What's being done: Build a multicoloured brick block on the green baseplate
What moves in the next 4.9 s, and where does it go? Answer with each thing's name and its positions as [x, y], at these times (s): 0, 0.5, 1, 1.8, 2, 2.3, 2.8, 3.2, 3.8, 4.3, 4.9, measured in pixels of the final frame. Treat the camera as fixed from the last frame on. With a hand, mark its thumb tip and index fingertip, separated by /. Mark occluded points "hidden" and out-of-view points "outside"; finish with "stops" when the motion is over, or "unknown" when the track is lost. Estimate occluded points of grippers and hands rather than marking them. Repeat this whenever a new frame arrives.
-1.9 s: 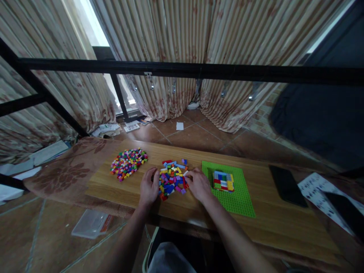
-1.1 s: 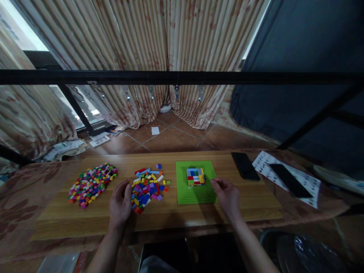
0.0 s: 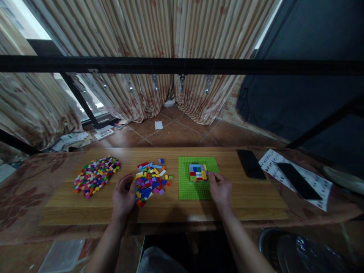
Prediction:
small olive green brick: [171, 177] [171, 177] [171, 177] [171, 177] [171, 177] [171, 179] [214, 179] [208, 175] [207, 175] hidden hidden
right hand: [210, 173]/[207, 175] [207, 171]/[206, 173] [207, 171]/[207, 174] [180, 186]/[174, 184] [175, 180]/[170, 178] [172, 180]/[168, 181] [215, 180]/[214, 179] [209, 177]/[208, 177] [207, 175]/[207, 177] [217, 177]/[215, 177] [202, 161]/[201, 165]

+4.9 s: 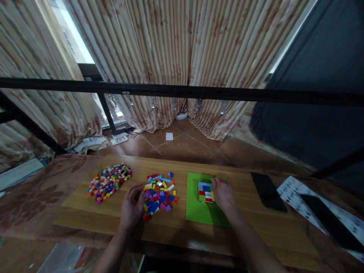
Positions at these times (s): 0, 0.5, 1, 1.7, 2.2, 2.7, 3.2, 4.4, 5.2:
wide dark blue brick: hidden hidden [152, 210] [160, 209] [165, 218] [164, 217] [164, 216] [162, 214] [162, 214]
long red brick: [152, 176] [152, 176] [152, 176] [152, 176] [152, 176] [152, 176] [152, 176] hidden [158, 191]
left hand: [144, 192]/[145, 189] [139, 192]/[143, 189] [132, 192]/[140, 188] [136, 190]/[141, 187] [138, 194]/[140, 190] [143, 225]/[136, 202] [144, 222]/[139, 203] [154, 180]/[154, 180] [161, 196]/[160, 186]
right hand: [213, 179]/[211, 184] [214, 183]/[213, 188] [159, 211]/[152, 206] [162, 212]/[158, 209] [167, 221]/[163, 215] [168, 223]/[166, 223] [166, 225]/[164, 226] stops

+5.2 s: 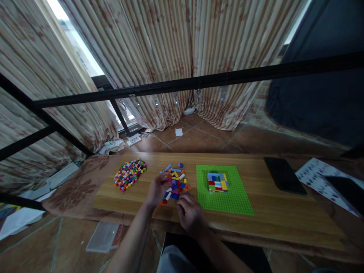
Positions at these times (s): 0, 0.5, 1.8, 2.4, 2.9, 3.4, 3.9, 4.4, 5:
long red brick: [169, 178] [151, 191] [154, 197] hidden hidden hidden [153, 198] stops
long white brick: hidden hidden [172, 190] [177, 187] [181, 184] [198, 190] [209, 194] [214, 187] [220, 180]
left hand: [172, 182]/[171, 175] [151, 196]/[153, 189] [155, 203]/[157, 192] [157, 200]/[156, 192] [162, 191]/[163, 186] [163, 189]/[167, 186] [210, 194]/[209, 190] [214, 186]/[210, 178] [209, 176]/[204, 169]
right hand: [179, 205]/[176, 207] [185, 191]/[181, 190] [171, 192]/[169, 192] [177, 188]/[176, 190] [185, 187]/[183, 183] [201, 193]/[201, 189] [212, 205]/[209, 200] [219, 195]/[221, 179] [220, 187]/[219, 175]

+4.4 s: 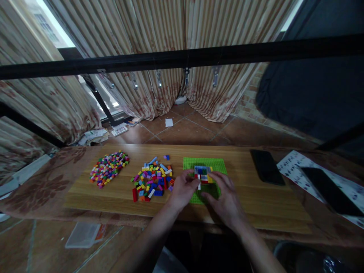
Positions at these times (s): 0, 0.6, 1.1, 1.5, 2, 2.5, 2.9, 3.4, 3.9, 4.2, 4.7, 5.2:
long red brick: [135, 195] [135, 195] [135, 195] [135, 195] [135, 195] [135, 195] [135, 195] [134, 195] [129, 193] [166, 201] [196, 194] [205, 173]
long white brick: [199, 182] [206, 174] stops
left hand: [199, 181]/[196, 173] [195, 171]/[191, 162] [204, 172]/[200, 160] [204, 172]/[201, 161] [204, 173]/[203, 162] [190, 170]/[190, 165] [136, 203]/[136, 195] [135, 203]/[133, 193] [129, 197]/[131, 197] [164, 206]/[165, 201] [197, 200]/[196, 196] [192, 175]/[191, 169]
right hand: [204, 191]/[207, 174] [205, 181]/[205, 169] [205, 180]/[206, 168] [207, 178]/[210, 166] [208, 177]/[210, 166] [218, 185]/[224, 174] [191, 216]/[190, 207] [169, 218]/[165, 213] [174, 218]/[169, 214] [179, 216]/[178, 198] [197, 205]/[195, 189] [204, 179]/[203, 167]

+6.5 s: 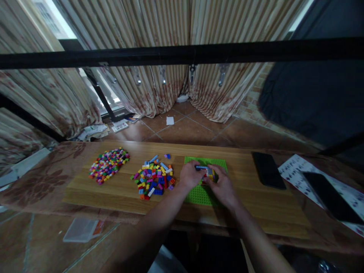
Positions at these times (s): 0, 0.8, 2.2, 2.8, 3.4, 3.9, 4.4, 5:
long red brick: [166, 183] [166, 183] [184, 187] [201, 182] stops
left hand: [204, 171]/[202, 167] [156, 214]/[161, 208] [158, 198]/[159, 191] [198, 183]/[201, 180] [197, 182]/[200, 181] [198, 182]/[199, 182] [198, 182]/[199, 183] [186, 188]/[189, 178]
right hand: [205, 177]/[207, 166] [181, 209]/[178, 202] [191, 191]/[188, 189] [211, 184]/[207, 179] [211, 184]/[209, 178] [211, 179]/[213, 174] [209, 178]/[213, 172] [217, 180]/[218, 175]

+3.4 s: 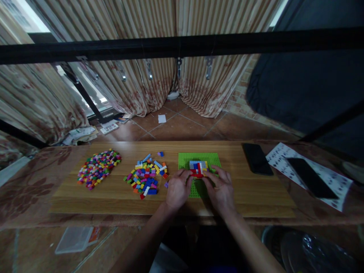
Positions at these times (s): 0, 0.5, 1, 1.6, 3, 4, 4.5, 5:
wide dark blue brick: [152, 191] [152, 191] [152, 191] [152, 191] [170, 184] [193, 165] stops
left hand: [192, 177]/[194, 176] [192, 177]/[194, 177] [193, 177]/[194, 178] [181, 184]/[183, 174] [142, 199]/[141, 190] [189, 166]/[190, 160] stops
right hand: [205, 178]/[203, 172] [205, 173]/[206, 167] [203, 172]/[206, 166] [211, 173]/[212, 168] [175, 185]/[172, 182] [199, 164]/[196, 164] [198, 161]/[201, 157] [196, 162]/[198, 160]

